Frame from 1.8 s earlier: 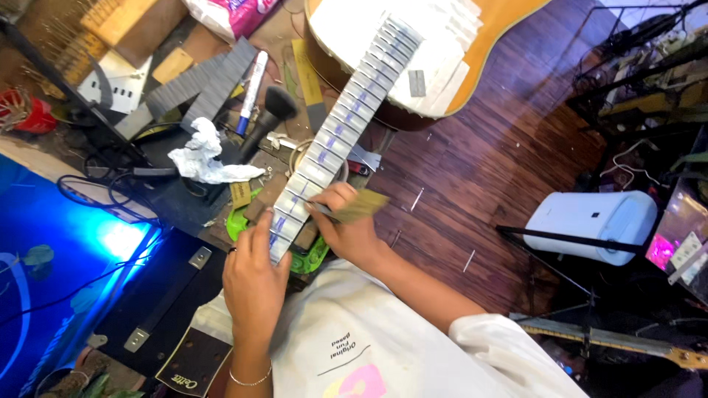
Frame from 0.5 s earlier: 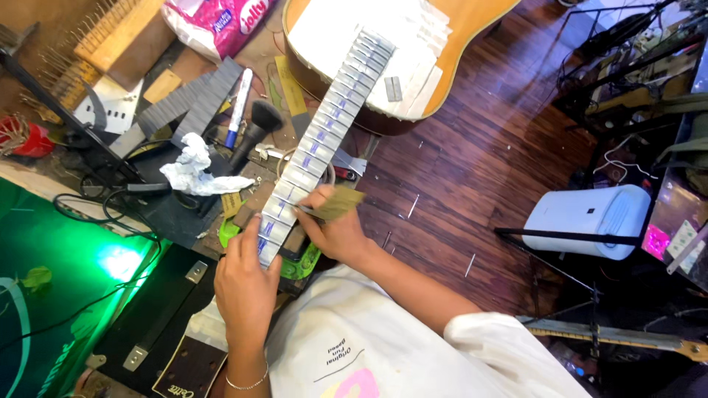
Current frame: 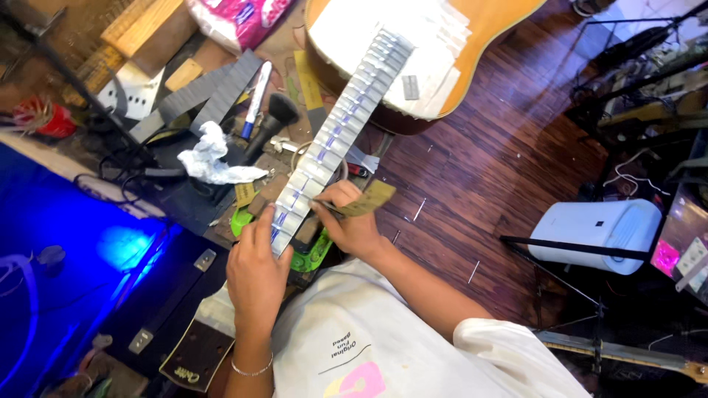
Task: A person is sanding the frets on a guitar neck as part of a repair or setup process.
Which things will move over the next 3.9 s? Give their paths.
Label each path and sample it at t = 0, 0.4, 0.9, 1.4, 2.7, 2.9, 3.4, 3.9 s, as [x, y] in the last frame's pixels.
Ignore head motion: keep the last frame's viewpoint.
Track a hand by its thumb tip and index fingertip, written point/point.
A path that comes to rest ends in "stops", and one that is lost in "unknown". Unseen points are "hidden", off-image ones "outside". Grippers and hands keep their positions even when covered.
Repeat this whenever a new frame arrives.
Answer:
acoustic guitar with taped fretboard: [360, 102] [357, 103] [358, 102] [348, 114] [343, 115] stops
yellow-backed gray sandpaper strip: [363, 201] [360, 207] [349, 208] [361, 199] [342, 209] [366, 215] [352, 199] [331, 177]
right hand: [312, 203]/[314, 200] [310, 204]/[313, 202] [310, 202]/[313, 200] [303, 206]/[309, 203] [305, 203]/[310, 201] [315, 216]/[317, 213] [303, 207]/[306, 207] [293, 203]/[301, 196]

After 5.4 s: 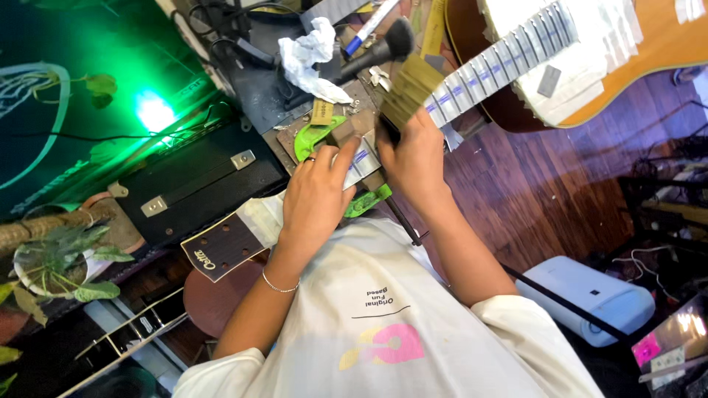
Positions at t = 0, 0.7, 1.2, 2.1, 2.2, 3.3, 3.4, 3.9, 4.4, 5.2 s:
yellow-backed gray sandpaper strip: [407, 94] [404, 110] [443, 166] [416, 113] [431, 140] [458, 164] [471, 167] [495, 189] [514, 220] [481, 260]
left hand: [348, 187]/[356, 140] [347, 187]/[356, 140] [348, 184]/[357, 140] [351, 193]/[363, 142] [353, 192]/[364, 142] [353, 191]/[363, 144] [352, 191]/[362, 144] [337, 202]/[345, 153] [347, 208]/[348, 166] [412, 220]/[410, 204]
right hand: [380, 129]/[390, 113] [381, 134]/[386, 134] [401, 160]/[405, 162] [386, 137]/[392, 123] [394, 148]/[403, 132] [416, 176]/[419, 164] [422, 179]/[428, 186] [443, 191]/[448, 200] [454, 201]/[453, 204] [447, 250]/[465, 219]

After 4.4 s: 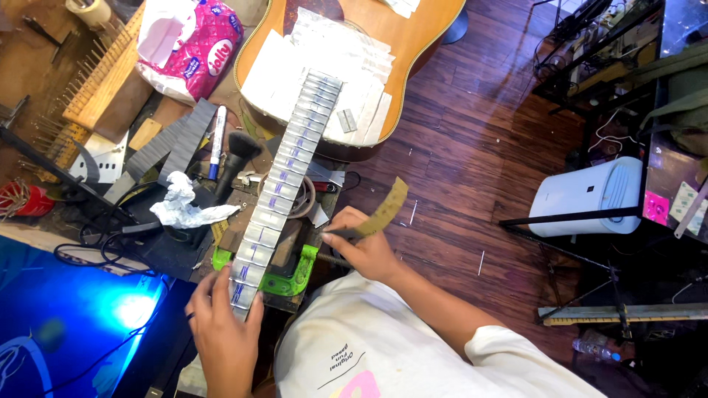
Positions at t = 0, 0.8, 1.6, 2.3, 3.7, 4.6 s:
yellow-backed gray sandpaper strip: [379, 216] [377, 263] [425, 275] [433, 278] [445, 176] [375, 172]
left hand: [259, 297]/[233, 267] [314, 269]/[305, 258] [379, 260]/[377, 251] [379, 271]/[379, 258] [378, 200]/[363, 173] [334, 230]/[323, 220]
right hand: [325, 235]/[329, 237] [327, 280]/[322, 249] [385, 274]/[387, 255] [389, 272]/[387, 257] [381, 181]/[374, 186] [334, 218]/[330, 219]

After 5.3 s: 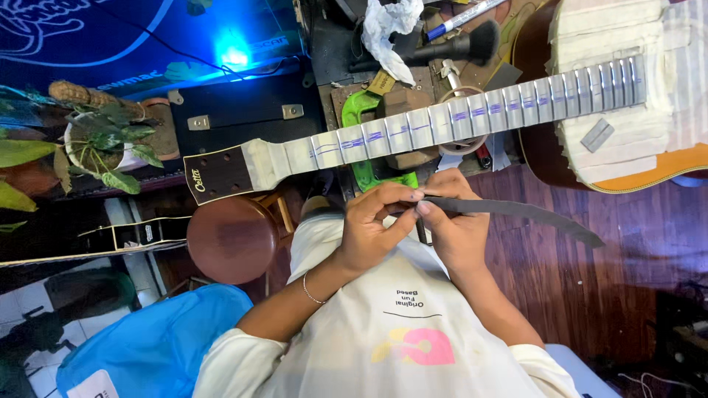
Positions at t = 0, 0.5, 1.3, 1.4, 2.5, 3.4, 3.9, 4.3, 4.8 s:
acoustic guitar with taped fretboard: [531, 103] [519, 107] [510, 114] [510, 111] [515, 111] [517, 109] [517, 113] [523, 112] [525, 110]
yellow-backed gray sandpaper strip: [509, 208] [383, 226] [308, 206] [297, 195] [291, 195] [294, 187] [286, 152] [293, 170] [280, 146]
left hand: [420, 209]/[417, 194] [312, 158]/[301, 115] [315, 147]/[311, 110] [313, 144]/[311, 110] [309, 145]/[309, 111] [311, 152]/[311, 114] [308, 155]/[311, 118] [313, 154]/[309, 120] [312, 158]/[307, 129]
right hand: [417, 202]/[422, 191] [350, 163]/[351, 158] [338, 149]/[341, 150] [331, 141]/[337, 143] [316, 147]/[336, 149] [322, 144]/[337, 146] [317, 129]/[335, 133] [326, 142]/[337, 141] [329, 136]/[337, 129]

